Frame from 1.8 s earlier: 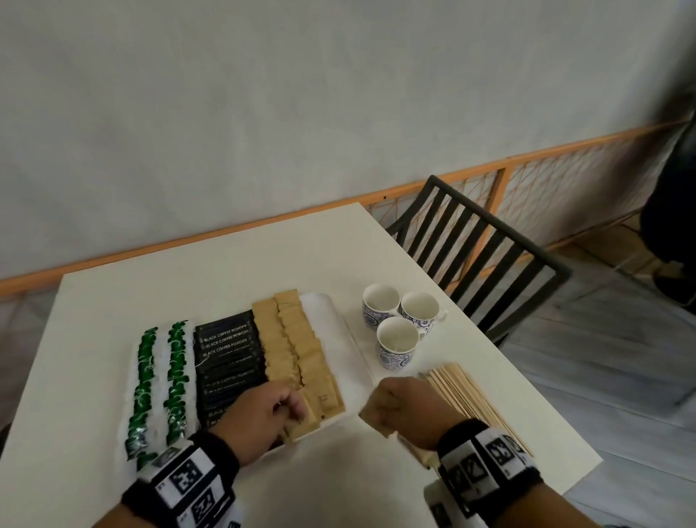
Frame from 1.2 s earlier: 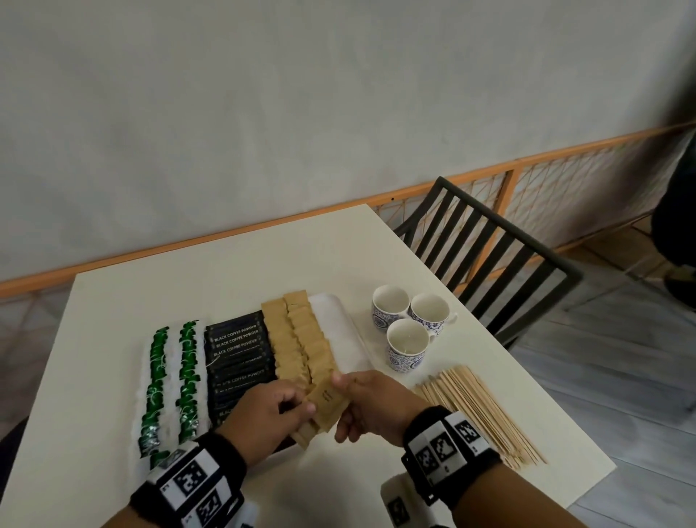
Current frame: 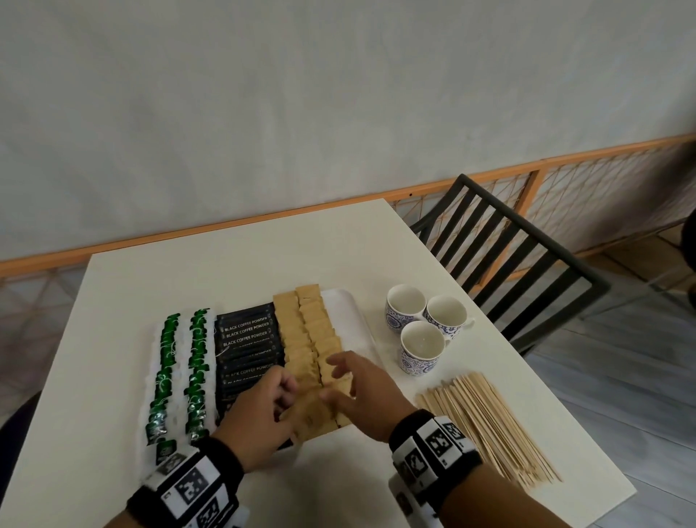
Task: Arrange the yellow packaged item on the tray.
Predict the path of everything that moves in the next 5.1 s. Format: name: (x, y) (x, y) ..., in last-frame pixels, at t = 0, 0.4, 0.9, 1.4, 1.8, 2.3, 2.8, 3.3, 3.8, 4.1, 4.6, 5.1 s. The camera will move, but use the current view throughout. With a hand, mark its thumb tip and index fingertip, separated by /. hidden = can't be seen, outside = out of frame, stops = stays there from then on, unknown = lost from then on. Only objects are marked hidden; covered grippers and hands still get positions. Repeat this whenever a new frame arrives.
yellow-brown sachet: (308, 413) (348, 406) (346, 400) (344, 402) (347, 402) (347, 402) (347, 402) hidden hidden hidden hidden hidden
yellow-brown sachet: hidden hidden hidden hidden hidden (433, 445) (421, 442) (351, 413) (340, 401) (361, 380) (360, 394) (350, 402)
left hand: (299, 419)/(295, 397) (308, 410)/(307, 392) (295, 412)/(299, 400) (295, 413)/(299, 402) (295, 413)/(298, 404) (306, 420)/(308, 415) (301, 424)/(306, 419) (336, 401)/(330, 418) (329, 393)/(321, 408) (318, 449)/(329, 423) (310, 455)/(338, 421) (319, 432)/(327, 419)
right hand: (319, 392)/(325, 361) (345, 412)/(360, 414) (349, 403)/(353, 390) (347, 391)/(347, 386) (352, 400)/(354, 370) (436, 448)/(443, 426) (427, 456)/(435, 439) (363, 405)/(362, 416) (330, 420)/(343, 421) (370, 385)/(371, 393) (380, 390)/(376, 390) (370, 393)/(369, 400)

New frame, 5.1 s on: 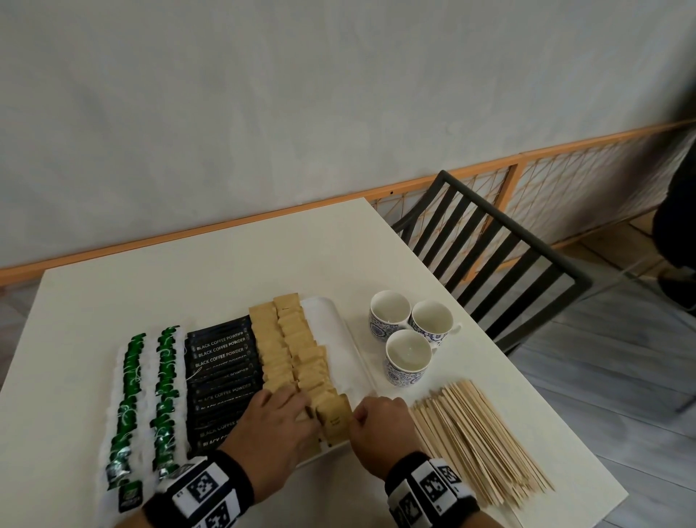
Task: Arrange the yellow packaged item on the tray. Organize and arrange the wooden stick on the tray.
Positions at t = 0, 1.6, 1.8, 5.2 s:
bundle of wooden sticks: (481, 440) (481, 440) (481, 440) (189, 445)

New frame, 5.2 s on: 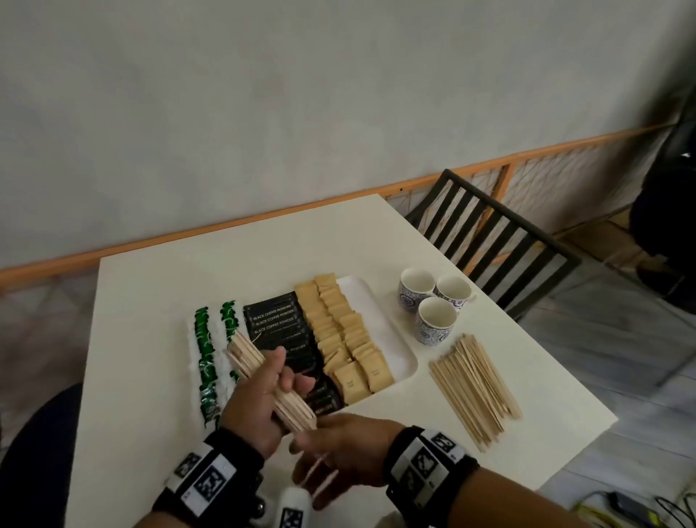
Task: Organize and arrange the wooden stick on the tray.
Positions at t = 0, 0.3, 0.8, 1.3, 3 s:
bundle of wooden sticks: (272, 383) (296, 397) (303, 417) (311, 437) hidden
left hand: (284, 349)/(283, 379) (327, 410)/(313, 411) unknown
right hand: (289, 435)/(290, 456) (318, 387)/(283, 456) (308, 475)/(284, 418) (314, 480)/(294, 413) unknown

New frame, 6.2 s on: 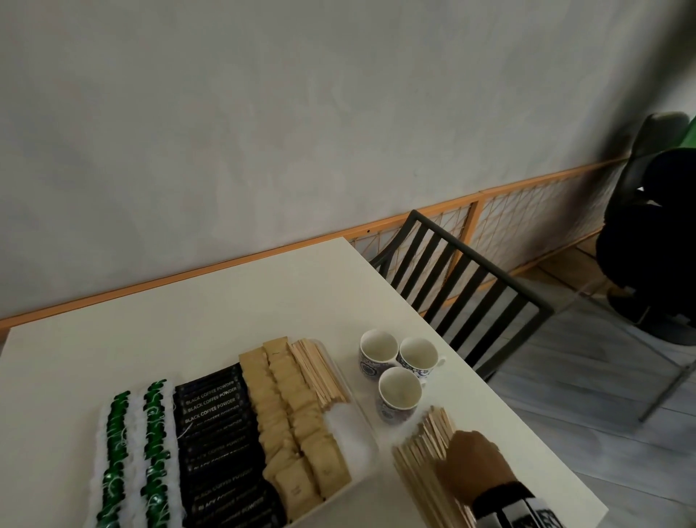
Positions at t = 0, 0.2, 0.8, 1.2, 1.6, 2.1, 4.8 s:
bundle of wooden sticks: hidden hidden hidden hidden (276, 486) outside hidden

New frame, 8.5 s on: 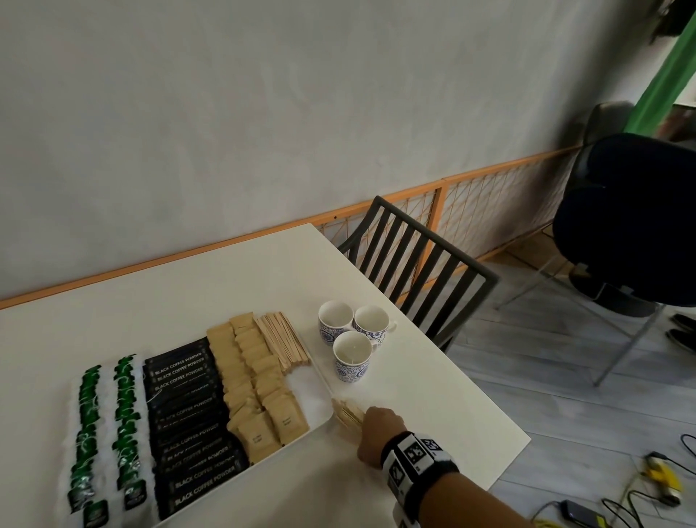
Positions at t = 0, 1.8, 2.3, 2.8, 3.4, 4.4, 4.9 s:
bundle of wooden sticks: hidden hidden hidden hidden (234, 430) (222, 442) hidden

